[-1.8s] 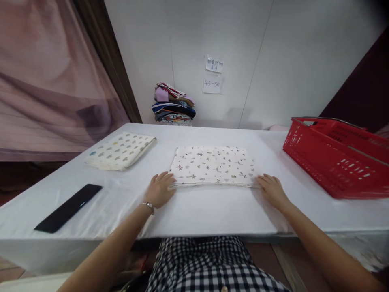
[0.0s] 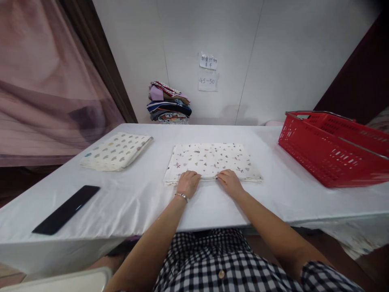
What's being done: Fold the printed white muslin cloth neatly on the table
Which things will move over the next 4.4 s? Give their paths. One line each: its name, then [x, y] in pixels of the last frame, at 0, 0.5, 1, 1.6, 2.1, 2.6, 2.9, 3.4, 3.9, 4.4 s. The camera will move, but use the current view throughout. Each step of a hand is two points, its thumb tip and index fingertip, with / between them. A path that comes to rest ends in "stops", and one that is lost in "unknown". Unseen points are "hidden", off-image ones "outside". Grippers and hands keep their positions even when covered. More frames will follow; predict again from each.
left hand: [200, 178]/[201, 177] [199, 178]/[202, 176] [200, 178]/[201, 177] [199, 179]/[202, 177] [198, 183]/[202, 179] [164, 183]/[164, 180] [165, 185]/[166, 186] [167, 188]/[165, 184] [170, 188]/[166, 186] [170, 185]/[168, 187]
right hand: [219, 177]/[216, 178] [218, 178]/[215, 178] [262, 171]/[259, 171] [258, 174]/[259, 175] [258, 178]/[263, 184] [257, 174]/[257, 174] [209, 180]/[207, 183] [172, 180]/[171, 184] stops

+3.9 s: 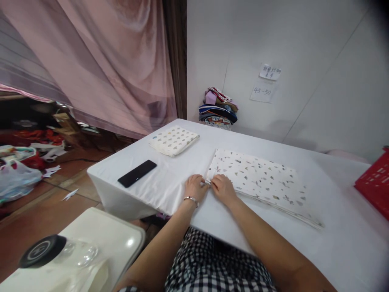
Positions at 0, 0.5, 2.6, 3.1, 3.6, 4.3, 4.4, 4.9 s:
white muslin cloth with small prints: [260, 180] [260, 180] [245, 170] [249, 165] [256, 165] stops
right hand: [212, 183]/[211, 186] [212, 182]/[210, 183] [288, 156]/[293, 154] [293, 172]/[295, 168] [243, 172]/[239, 172] [230, 170]/[227, 172] stops

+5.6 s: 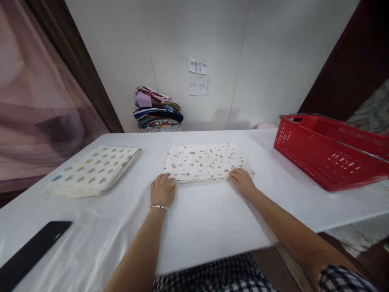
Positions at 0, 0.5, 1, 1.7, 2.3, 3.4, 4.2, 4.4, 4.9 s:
left hand: [173, 184]/[175, 180] [171, 183]/[172, 181] [171, 184]/[172, 181] [157, 187]/[159, 185] [166, 186]/[165, 184] [163, 183]/[165, 184] [161, 181]/[165, 183] stops
right hand: [231, 177]/[228, 176] [244, 175]/[240, 174] [254, 171]/[255, 176] [208, 181]/[205, 181] [169, 181]/[169, 184] [172, 177]/[171, 179] [169, 182]/[169, 185] [169, 185]/[166, 186] [240, 181]/[238, 177]

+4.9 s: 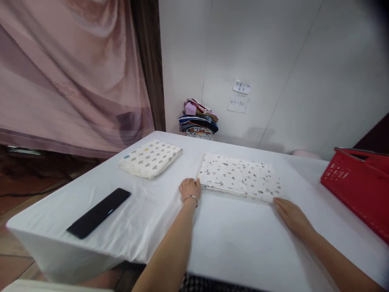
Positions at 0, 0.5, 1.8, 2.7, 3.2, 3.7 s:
right hand: [277, 206]/[273, 201] [289, 198]/[292, 207] [290, 199]/[294, 193] [204, 190]/[204, 184] [213, 177]/[213, 181] [207, 193]/[205, 192]

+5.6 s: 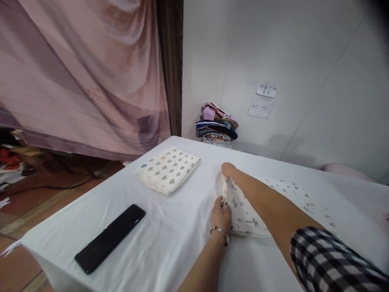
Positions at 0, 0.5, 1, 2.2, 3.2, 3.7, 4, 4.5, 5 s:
white muslin cloth with small prints: [277, 204] [280, 206] [276, 206] [271, 202] [258, 204] [267, 204] stops
left hand: [229, 208]/[222, 198] [230, 208]/[222, 198] [229, 208]/[222, 198] [245, 202]/[233, 189] unknown

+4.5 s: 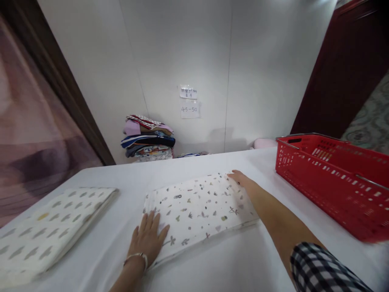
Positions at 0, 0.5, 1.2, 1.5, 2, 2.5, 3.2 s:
left hand: [166, 228]/[158, 215] [167, 228]/[159, 215] [167, 227]/[161, 214] [160, 244]/[155, 230] [156, 269]/[161, 258] [155, 268]/[161, 261] [153, 273]/[158, 263]
right hand: [228, 174]/[232, 171] [229, 177]/[230, 169] [237, 213]/[234, 205] [257, 218]/[253, 211] [208, 241]/[205, 245] [205, 245]/[200, 241] [205, 246]/[197, 240]

